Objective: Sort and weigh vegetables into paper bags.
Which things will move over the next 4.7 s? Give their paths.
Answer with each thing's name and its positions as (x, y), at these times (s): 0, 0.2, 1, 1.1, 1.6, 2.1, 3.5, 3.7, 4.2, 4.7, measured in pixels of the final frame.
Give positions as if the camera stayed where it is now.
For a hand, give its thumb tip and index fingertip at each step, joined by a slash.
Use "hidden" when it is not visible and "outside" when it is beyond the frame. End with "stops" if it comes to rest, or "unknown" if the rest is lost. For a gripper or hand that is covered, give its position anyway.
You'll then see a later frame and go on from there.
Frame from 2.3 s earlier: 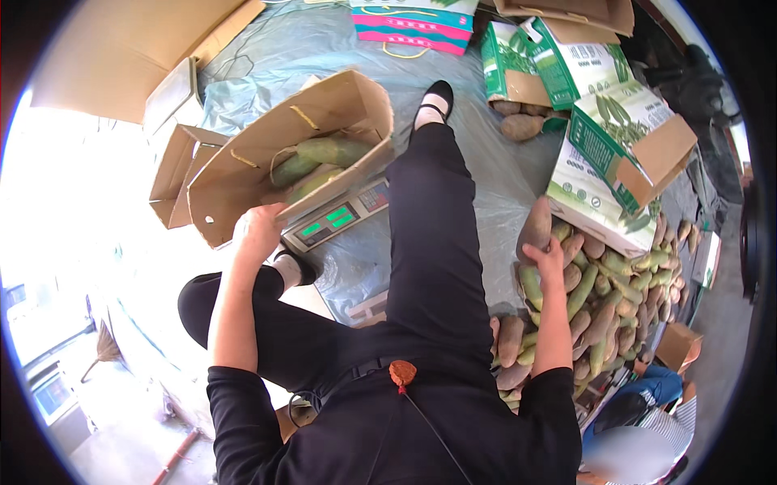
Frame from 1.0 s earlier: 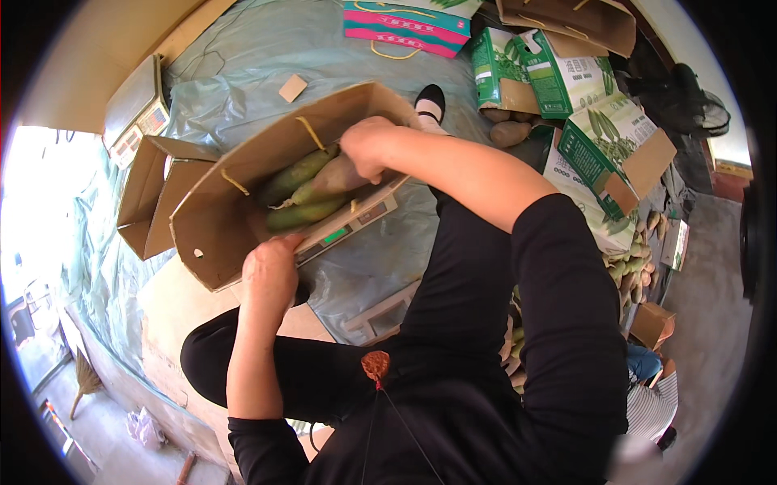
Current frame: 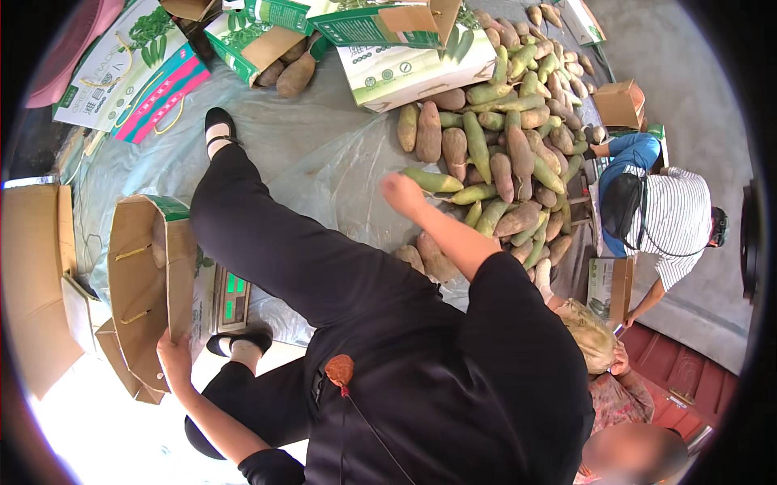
brown paper bag with green print and yellow handles: (152, 291) (149, 292) (151, 291) (153, 290) (154, 288) (152, 303) (154, 295) (153, 284) (152, 297) (149, 307)
long green radish: (490, 218) (490, 218) (487, 215) (483, 213) (333, 150) (138, 289) (184, 253) stops
green radish with thin root: hidden hidden hidden hidden hidden hidden hidden hidden (272, 110) (149, 293)
left hand: (184, 338)/(177, 325) (182, 338)/(175, 326) (178, 343)/(172, 330) (181, 338)/(175, 324) (191, 336)/(184, 327) (190, 353)/(180, 345) (196, 355)/(187, 345) (192, 352)/(183, 339) (188, 362)/(180, 354) (188, 369)/(182, 362)
right hand: (382, 189)/(381, 188) (410, 242)/(411, 242) (469, 222)/(476, 228) (471, 215)/(472, 222) (361, 181)/(359, 159) (165, 262)/(131, 253) (357, 198)/(350, 181) (368, 188)/(365, 184) (295, 138)/(283, 104) (157, 267)/(152, 264)

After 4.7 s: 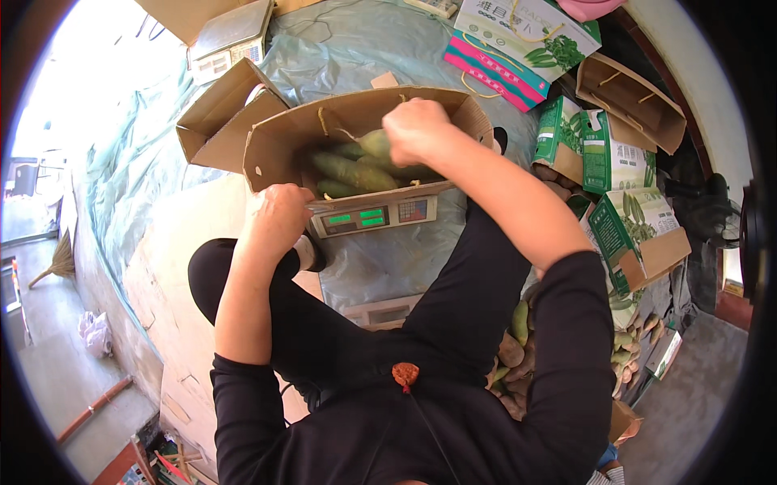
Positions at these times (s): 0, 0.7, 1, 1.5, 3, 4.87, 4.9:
green radish with thin root: (381, 145) (326, 156) (344, 159) stops
thick green radish: hidden hidden hidden (480, 197) (502, 211) (400, 174) (400, 174)
left hand: (305, 214)/(306, 203) (313, 218)/(317, 203) (311, 216)/(314, 197) (313, 203)/(320, 180) (322, 216)/(324, 192) stops
right hand: (413, 151)/(405, 140) (347, 166)/(343, 149) (343, 132)/(342, 100) (487, 272)/(488, 267) (488, 229)/(493, 227) (395, 142)/(385, 122) (395, 140)/(385, 117)

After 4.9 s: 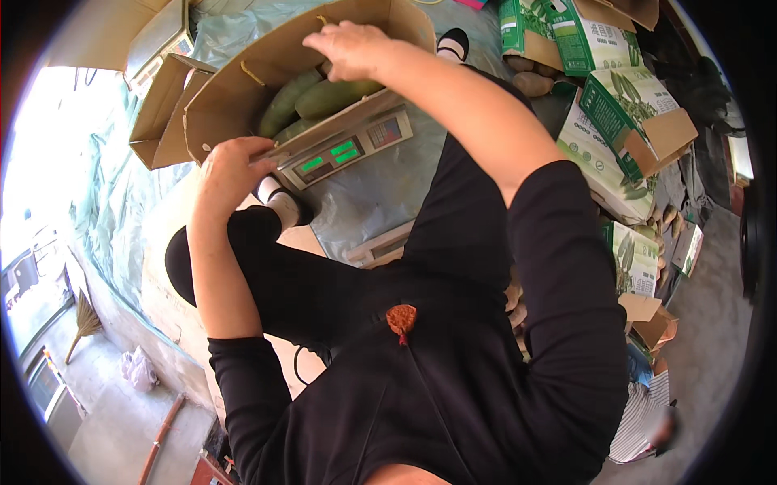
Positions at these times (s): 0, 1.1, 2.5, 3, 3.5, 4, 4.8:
brown paper bag with green print and yellow handles: (303, 82) (304, 88) (305, 85) (302, 84) (305, 86) (305, 89) (253, 97)
left hand: (268, 165)/(267, 147) (253, 145)/(249, 125) (202, 137)/(204, 138) (204, 144)/(203, 144) (210, 147)/(206, 157) (209, 147)/(202, 159) (157, 159)/(155, 167)
right hand: (329, 67)/(311, 48) (470, 222)/(468, 221) (412, 23)/(414, 14) (408, 21)/(410, 17) (407, 28)/(408, 14) (404, 27)/(409, 15) outside

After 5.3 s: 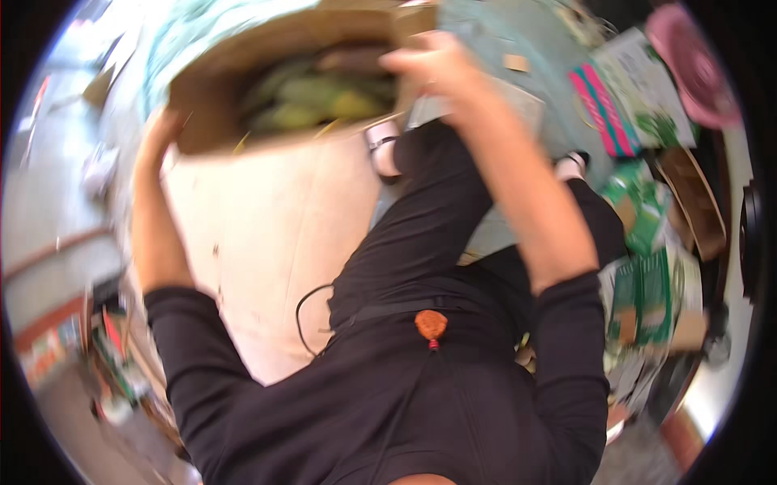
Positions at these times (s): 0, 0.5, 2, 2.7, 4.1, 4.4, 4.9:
brown paper bag with green print and yellow handles: (297, 82) (259, 249) hidden hidden hidden hidden hidden
brown paper bag with green print and yellow handles: (657, 363) (657, 363) (699, 283) (685, 292) (583, 132) (580, 114) (554, 129)
left hand: (193, 113)/(187, 118) (187, 240)/(185, 241) (447, 61)/(463, 50) (504, 91)/(519, 86) (478, 86)/(485, 85) (489, 100)/(485, 91) (469, 105)/(469, 98)
right hand: (392, 61)/(419, 45) (297, 225)/(305, 223) (679, 288)/(669, 292) (647, 294)/(645, 288) (655, 219)/(654, 212) (604, 292)/(604, 286) (490, 284)/(487, 280)

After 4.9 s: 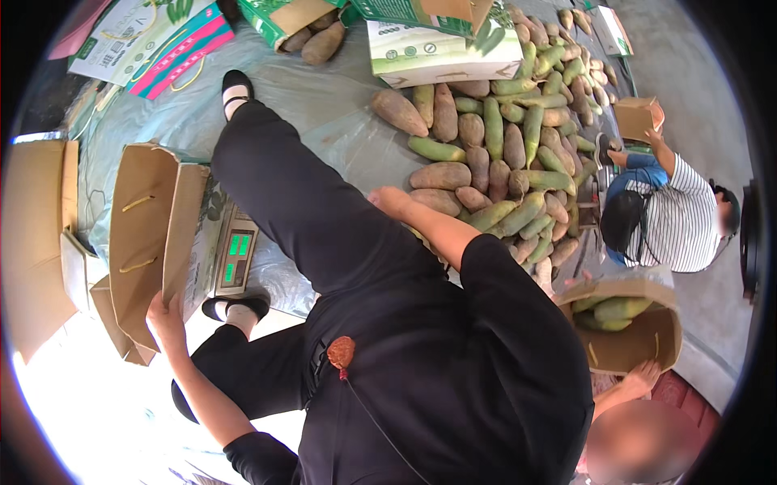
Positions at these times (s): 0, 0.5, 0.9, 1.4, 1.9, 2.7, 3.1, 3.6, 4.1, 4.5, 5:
green radish with pale tip: hidden hidden hidden hidden (490, 181) (168, 60) (172, 224) hidden hidden hidden hidden
slender green radish: hidden hidden hidden hidden hidden hidden hidden hidden hidden (455, 167) (383, 165)
right hand: (374, 204)/(372, 203) (415, 205)/(414, 201) (392, 216)/(389, 211) (414, 198)/(411, 190) (494, 194)/(498, 177) (150, 132)/(122, 77) (173, 232)/(159, 224) (142, 218)/(126, 206) (405, 184)/(400, 182) (412, 191)/(409, 188) (431, 169)/(445, 161)

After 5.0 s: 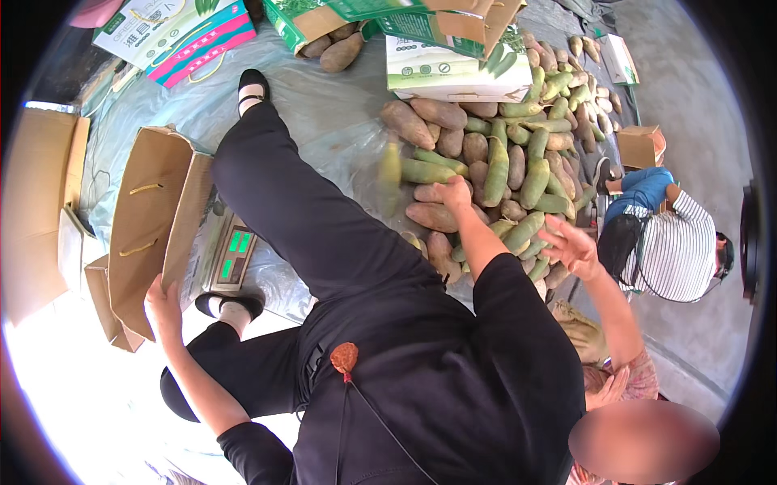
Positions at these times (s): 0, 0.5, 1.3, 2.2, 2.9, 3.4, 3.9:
white and green printed paper bag: (621, 289) (621, 289) (286, 45) (247, 43) stops
slender green radish: (390, 177) hidden hidden hidden hidden hidden (304, 52)
right hand: (436, 184)/(450, 178) (362, 157)/(369, 147) (344, 157)/(342, 121) outside (291, 172)/(286, 160) (347, 173)/(344, 160) (333, 76)/(327, 47)

